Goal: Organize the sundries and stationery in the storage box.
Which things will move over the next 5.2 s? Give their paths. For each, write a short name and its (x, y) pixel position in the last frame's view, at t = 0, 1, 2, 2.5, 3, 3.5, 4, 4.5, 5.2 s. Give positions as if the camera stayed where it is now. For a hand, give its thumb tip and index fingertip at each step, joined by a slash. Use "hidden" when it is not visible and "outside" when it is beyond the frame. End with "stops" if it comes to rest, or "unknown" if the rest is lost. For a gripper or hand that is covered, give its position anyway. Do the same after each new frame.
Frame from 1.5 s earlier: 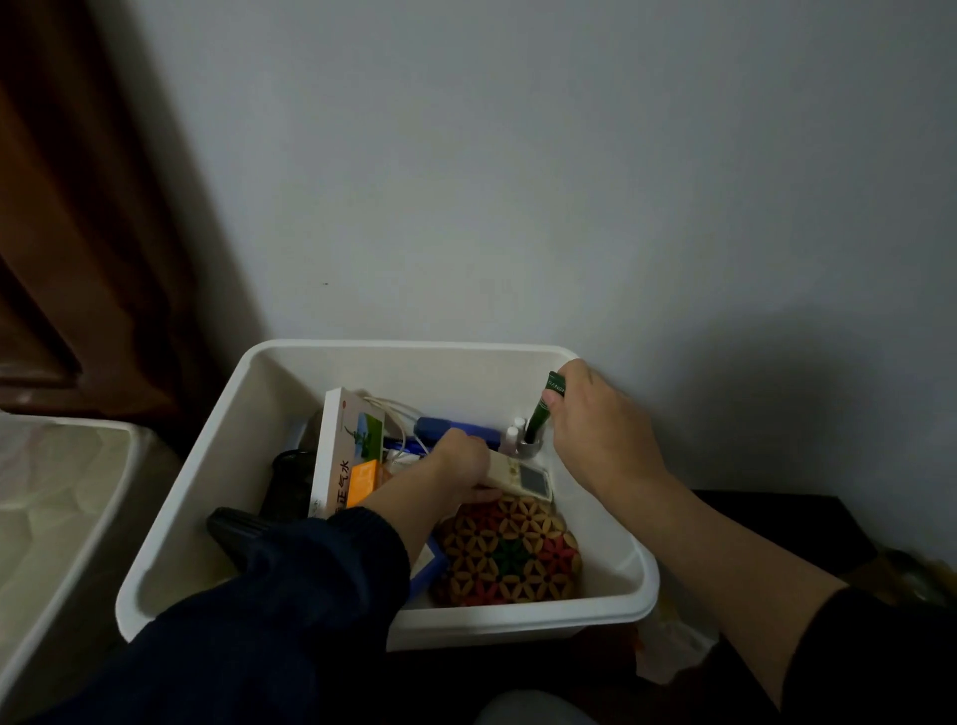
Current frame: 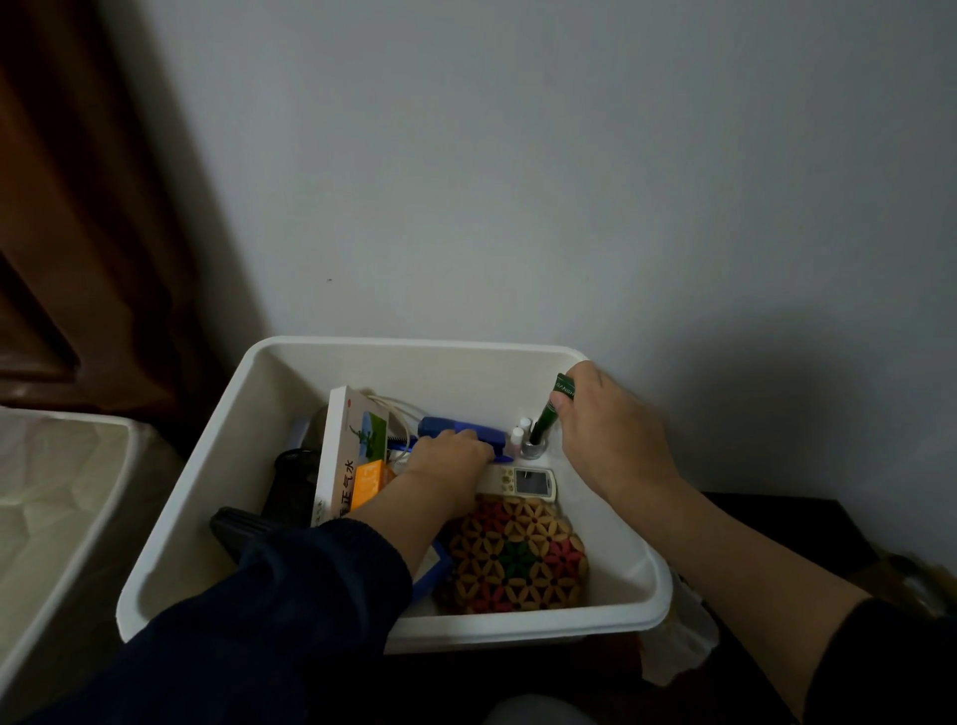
small green tube: (552, 407) (553, 404) (486, 406) (500, 420) (503, 421) (513, 419) stops
orange carton: (368, 483) (368, 483) (368, 483) (368, 483) (368, 483) (368, 483) (368, 483) (368, 483) (373, 521)
left hand: (463, 488)/(482, 454) (459, 460)/(489, 419) (444, 469)/(446, 427) (451, 469)/(454, 419) (454, 468)/(459, 413) (458, 468)/(472, 412) (457, 473)/(477, 411) (431, 394)/(413, 390) (253, 475)/(237, 429)
right hand: (557, 389)/(572, 393) (557, 390)/(573, 397) (490, 388)/(499, 395) (507, 410)/(516, 411) (511, 405)/(518, 409) (517, 382)/(528, 384) (548, 387)/(550, 378) (527, 381)/(533, 373) (340, 540)/(378, 514)

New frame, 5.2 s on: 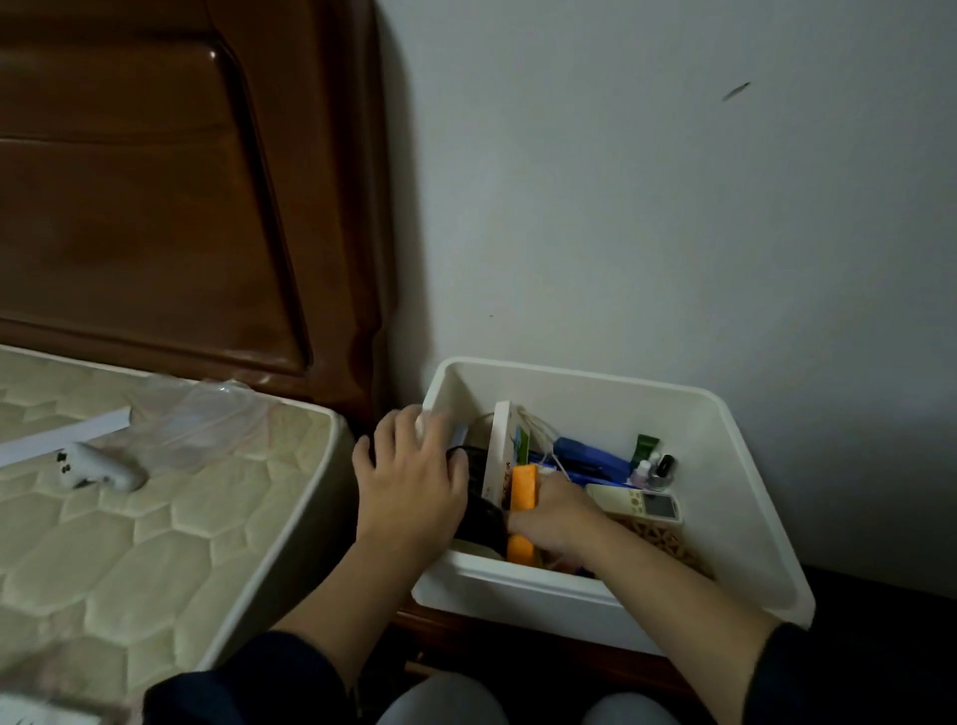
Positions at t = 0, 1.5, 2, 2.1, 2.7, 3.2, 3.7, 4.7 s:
orange carton: (523, 513) (610, 512) stops
white medicine box with green landscape: (504, 451) (600, 451) (651, 531) (646, 532) (558, 548) stops
flat black case: (481, 526) hidden (471, 529) (470, 531) (493, 501) (633, 543) (648, 557) (631, 555)
black mesh pen holder: (471, 469) hidden hidden hidden hidden (479, 498) (486, 464) (523, 419)
left hand: (458, 453)/(446, 419) (555, 453)/(572, 446) (515, 512)/(511, 454) (519, 521)/(514, 456) (493, 466)/(502, 446) (495, 451)/(482, 450) (489, 494)/(449, 463) (555, 451)/(499, 385)
right hand: (501, 521)/(526, 509) (604, 467)/(615, 350) (657, 507)/(638, 472) (653, 510)/(631, 477) (579, 533)/(568, 467) (626, 528)/(611, 512) (627, 522)/(621, 497) (650, 471)/(636, 451)

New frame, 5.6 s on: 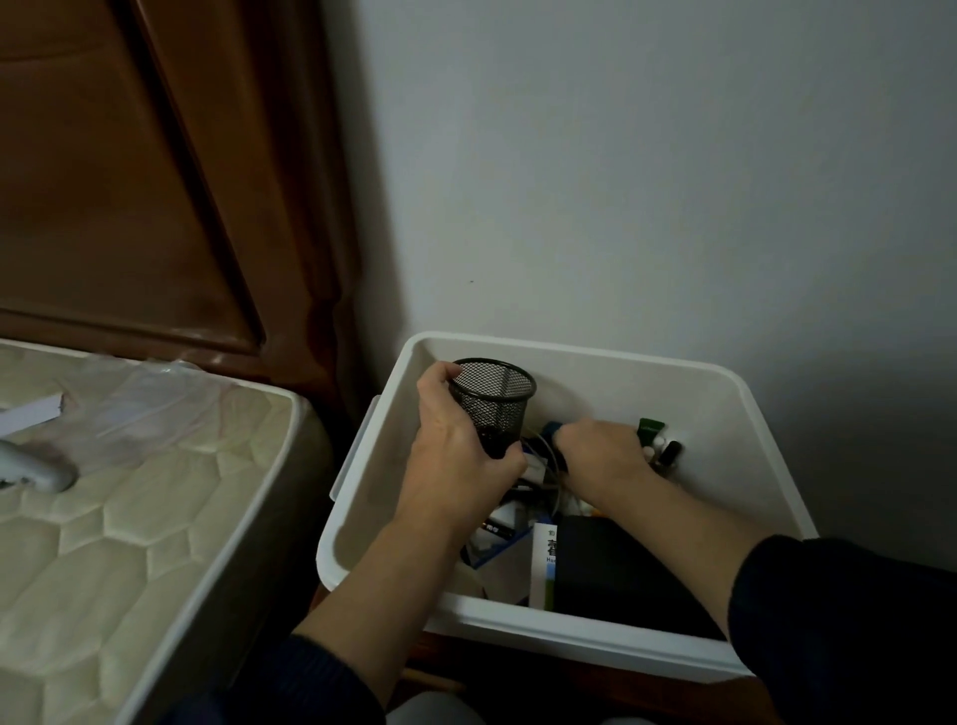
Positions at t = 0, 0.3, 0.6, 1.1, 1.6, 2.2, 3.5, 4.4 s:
black mesh pen holder: (492, 404) (488, 404) (482, 402) (484, 404) (501, 410) (525, 413) (478, 404) (477, 404)
blue pen: hidden hidden hidden hidden (597, 438) (556, 386) (484, 388) (484, 385)
left hand: (518, 445)/(461, 368) (517, 441)/(458, 371) (513, 436)/(451, 369) (514, 441)/(457, 371) (522, 459)/(464, 364) (550, 470)/(513, 384) (507, 444)/(452, 384) (504, 446)/(449, 387)
right hand: (573, 460)/(567, 447) (578, 460)/(562, 443) (585, 457)/(569, 444) (574, 468)/(568, 447) (593, 411)/(600, 406) (570, 347)/(573, 330) (564, 455)/(557, 445) (547, 459)/(551, 451)

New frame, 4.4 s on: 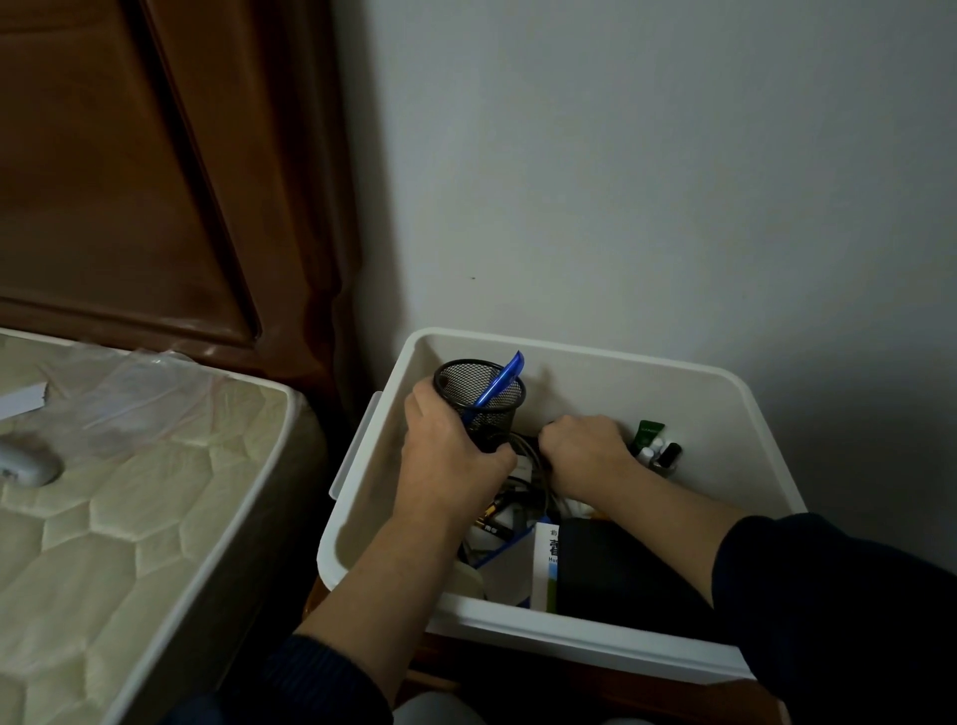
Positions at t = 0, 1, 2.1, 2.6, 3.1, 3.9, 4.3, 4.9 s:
black mesh pen holder: (480, 402) (483, 403) (490, 455) (428, 425) (467, 440) (438, 494) (424, 503) hidden
blue pen: (498, 384) (503, 383) (519, 446) (417, 374) (492, 395) (461, 453) (412, 479) hidden
blue pen: hidden (547, 448) (575, 456) (441, 369) (515, 392) (482, 453) (430, 474) hidden
left hand: (506, 446)/(452, 384) (508, 448)/(457, 390) (523, 501)/(459, 406) (489, 464)/(421, 365) (356, 441)/(345, 425) (349, 438)/(357, 442) (348, 442)/(357, 443) (441, 493)/(453, 477)
right hand: (546, 459)/(550, 451) (563, 462)/(571, 451) (546, 419)/(552, 412) (439, 443)/(509, 328) (448, 449)/(498, 397) (443, 501)/(467, 454) (415, 554)/(440, 470) (540, 473)/(562, 457)

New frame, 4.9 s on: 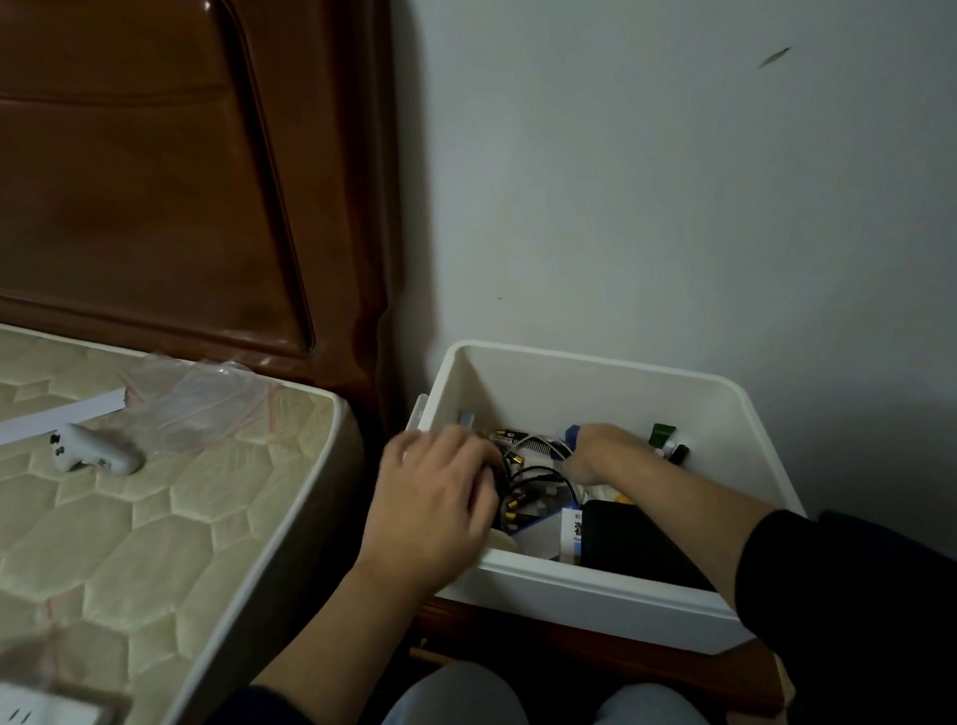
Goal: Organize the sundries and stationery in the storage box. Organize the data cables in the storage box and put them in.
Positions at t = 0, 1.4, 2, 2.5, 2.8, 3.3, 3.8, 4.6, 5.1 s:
white data cable: (543, 445) (688, 274) (944, 178) (811, 382) (771, 618) outside outside outside outside
left hand: (488, 470)/(495, 460) (608, 448)/(565, 379) (622, 391)/(630, 429) (699, 317)/(718, 360) (636, 563)/(641, 532) outside/(672, 672) (619, 673)/(680, 702) outside outside
right hand: (563, 468)/(581, 455) (837, 184)/(775, 227) outside (773, 421)/(831, 317) (746, 652)/(713, 674) (804, 719)/(774, 692) outside outside/(869, 715) outside

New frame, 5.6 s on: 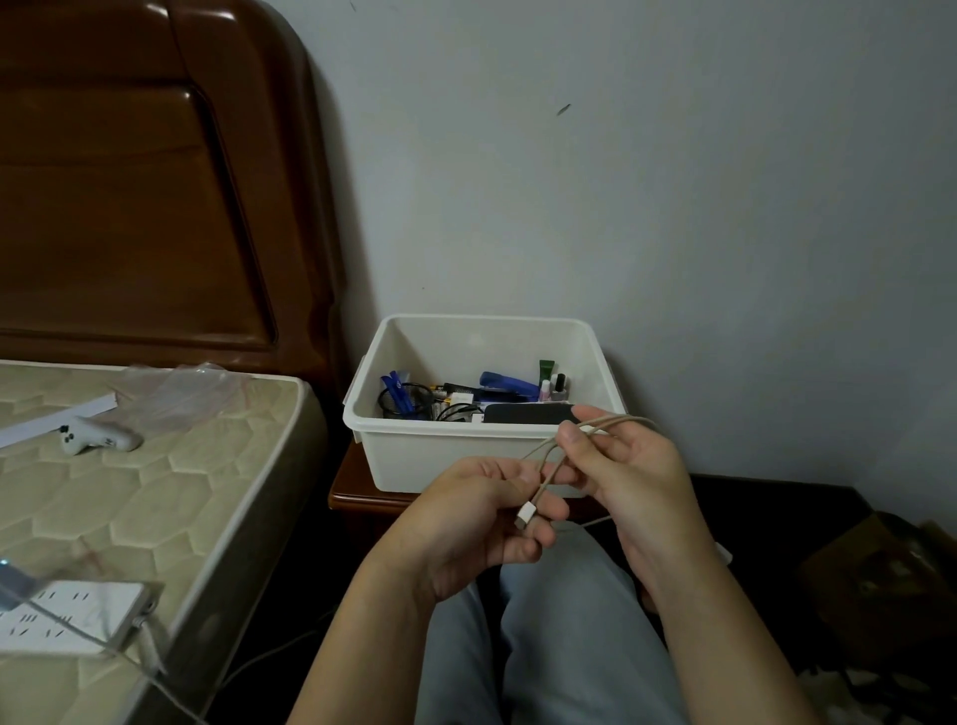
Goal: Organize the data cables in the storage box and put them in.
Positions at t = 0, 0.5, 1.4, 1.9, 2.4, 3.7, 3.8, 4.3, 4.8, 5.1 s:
white data cable: (559, 448) (555, 461) (617, 351) (585, 349) (599, 339) (608, 283) (602, 278) (596, 367) (595, 398) (560, 374)
left hand: (536, 477)/(573, 481) (525, 468)/(554, 492) (575, 286)/(574, 343) (515, 277)/(534, 322) (489, 293)/(510, 328) (591, 356)/(566, 385) (636, 376)/(615, 397) (644, 419)/(651, 404) (594, 416)/(634, 396) (539, 401)/(568, 393)
right hand: (562, 429)/(572, 409) (576, 419)/(565, 450) (568, 386)/(605, 319) (575, 398)/(575, 419) (600, 431)/(631, 423) (630, 284)/(670, 312) (613, 277)/(654, 295) (569, 323)/(611, 314) (600, 304)/(571, 263) (589, 307)/(600, 307)

